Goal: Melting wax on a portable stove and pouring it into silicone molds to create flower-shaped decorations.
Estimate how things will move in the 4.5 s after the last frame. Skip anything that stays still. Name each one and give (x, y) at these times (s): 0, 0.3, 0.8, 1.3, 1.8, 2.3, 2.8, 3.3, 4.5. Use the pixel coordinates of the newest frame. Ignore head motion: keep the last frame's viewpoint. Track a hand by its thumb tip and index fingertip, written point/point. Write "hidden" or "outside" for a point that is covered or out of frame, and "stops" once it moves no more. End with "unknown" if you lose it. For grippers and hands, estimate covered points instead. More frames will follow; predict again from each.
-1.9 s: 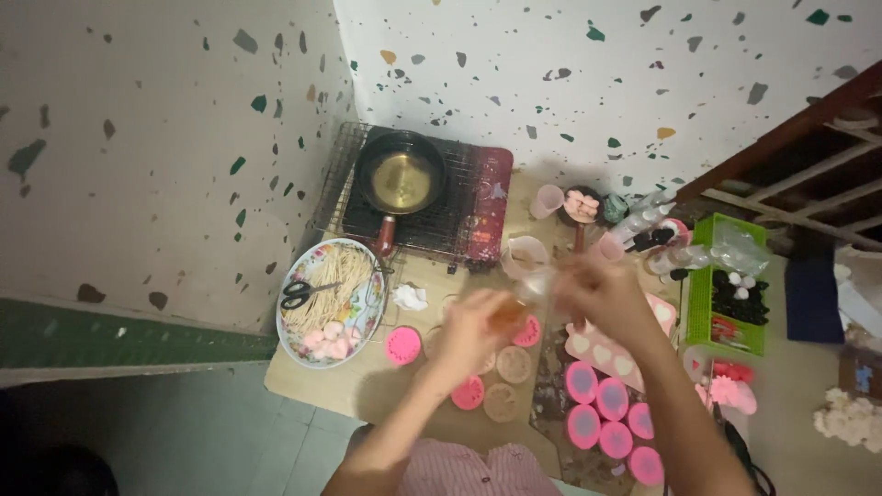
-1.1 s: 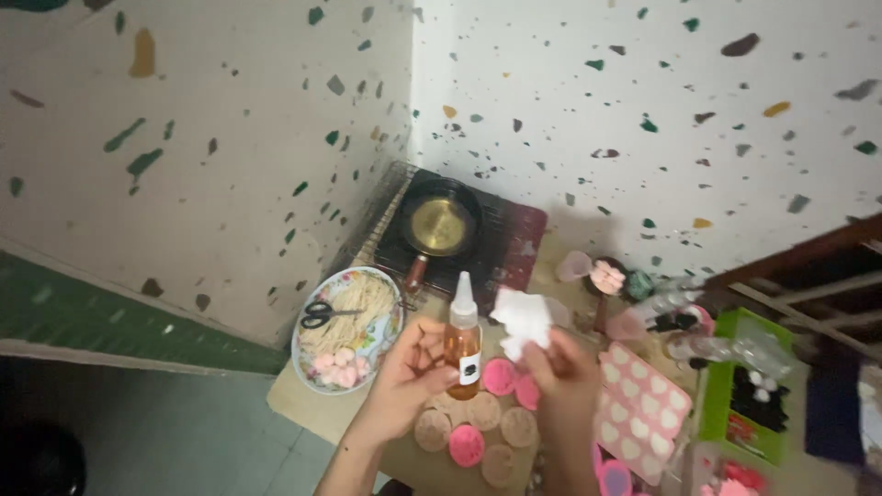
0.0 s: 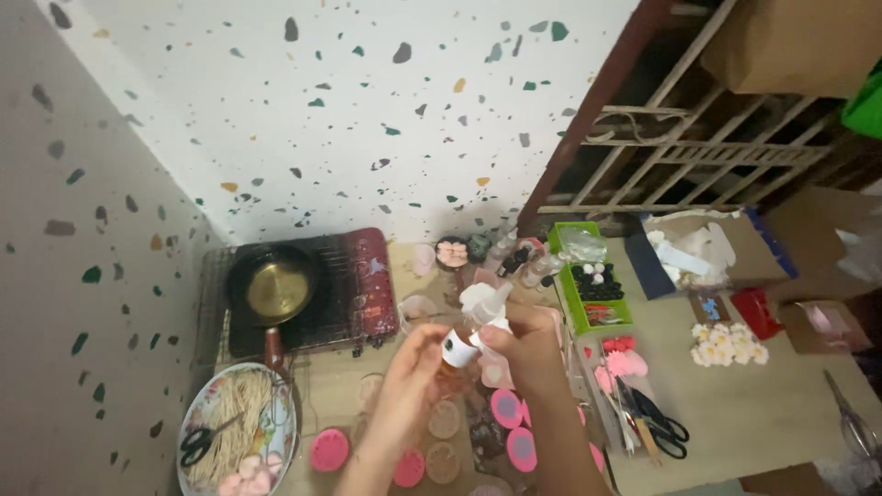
squeeze bottle of amber liquid: (469, 339) (504, 333) (561, 361) (562, 360) (585, 341) (582, 280) (542, 274) (528, 268) (528, 268)
crumpled white tissue: (485, 306) (518, 310) (584, 336) (640, 329) (650, 326) (570, 357) (520, 376) (486, 389) (347, 472)
left hand: (442, 348)/(454, 332) (492, 362)/(503, 342) (520, 371)/(563, 379) (531, 382)/(555, 362) (562, 370)/(555, 337) (508, 312)/(479, 278) (442, 370)/(437, 363) (461, 389)/(486, 403) (342, 478)/(352, 472)
right hand: (487, 332)/(477, 323) (521, 328)/(504, 319) (598, 343)/(564, 330) (634, 333)/(612, 291) (609, 333)/(602, 326) (571, 278)/(580, 275) (550, 287)/(562, 289) (483, 388)/(480, 382) (445, 310)/(445, 311)

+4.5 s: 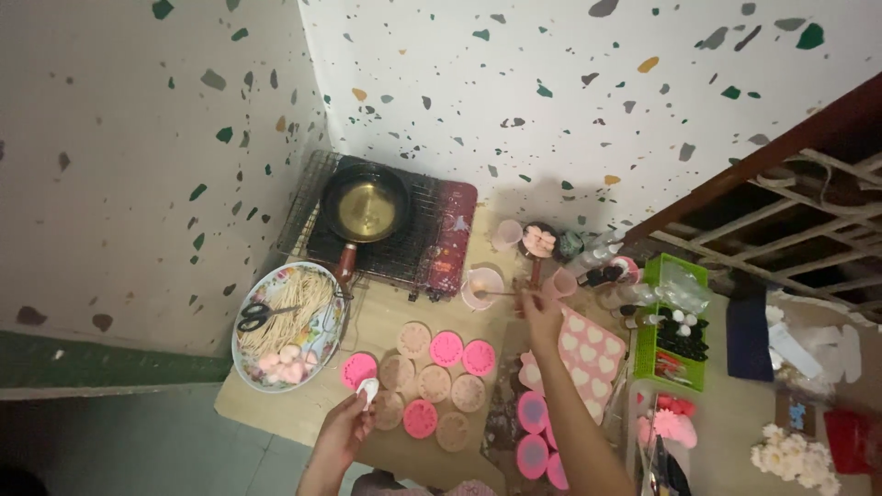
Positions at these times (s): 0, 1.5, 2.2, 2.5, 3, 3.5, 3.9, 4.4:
crumpled white tissue: (368, 391) (354, 402) (345, 401) (345, 398) (367, 402) stops
small metal spoon: (502, 293) (413, 193) (408, 206) (430, 209) (498, 258) (510, 289) (504, 296) (499, 293)
left hand: (361, 393)/(371, 392) (348, 372)/(357, 381) (342, 369)/(352, 381) (344, 366)/(353, 379) (371, 369)/(380, 386) (378, 373)/(382, 387) (374, 370)/(384, 387) (371, 368)/(382, 384)
right hand: (522, 294)/(519, 294) (451, 202)/(445, 203) (453, 210)/(444, 211) (477, 220)/(467, 220) (538, 271)/(528, 269) (531, 310)/(527, 305) (514, 331)/(512, 309) (507, 326)/(506, 311)

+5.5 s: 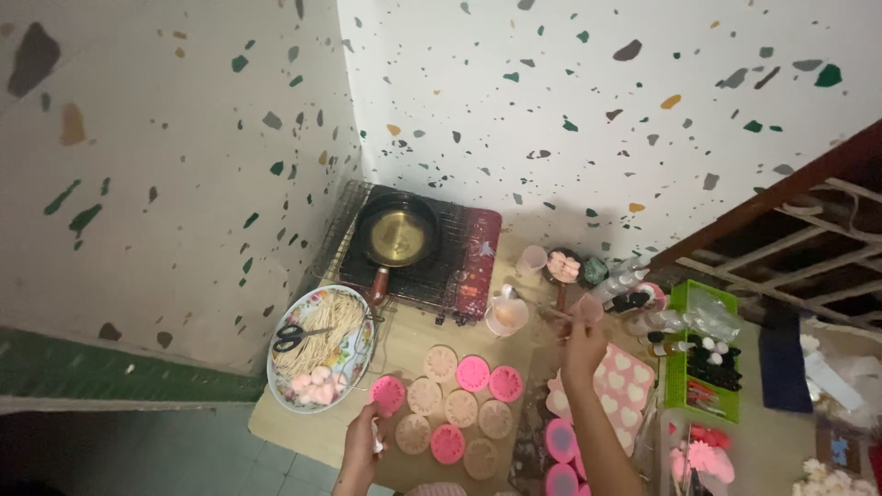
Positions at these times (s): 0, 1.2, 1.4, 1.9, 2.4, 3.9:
crumpled white tissue: (376, 438) (371, 427) (375, 429) (372, 432) (387, 437) (381, 391)
small metal spoon: (535, 304) (420, 245) (421, 246) (428, 247) (484, 273) (488, 255)
left hand: (374, 405)/(383, 418) (368, 393)/(375, 403) (373, 398)/(385, 409) (367, 399)/(375, 411) (386, 405)/(392, 425) (377, 361)/(388, 368)
right hand: (578, 312)/(571, 318) (450, 250)/(442, 246) (452, 251)/(445, 247) (465, 252)/(455, 250) (527, 286)/(518, 281) (531, 273)/(521, 269)

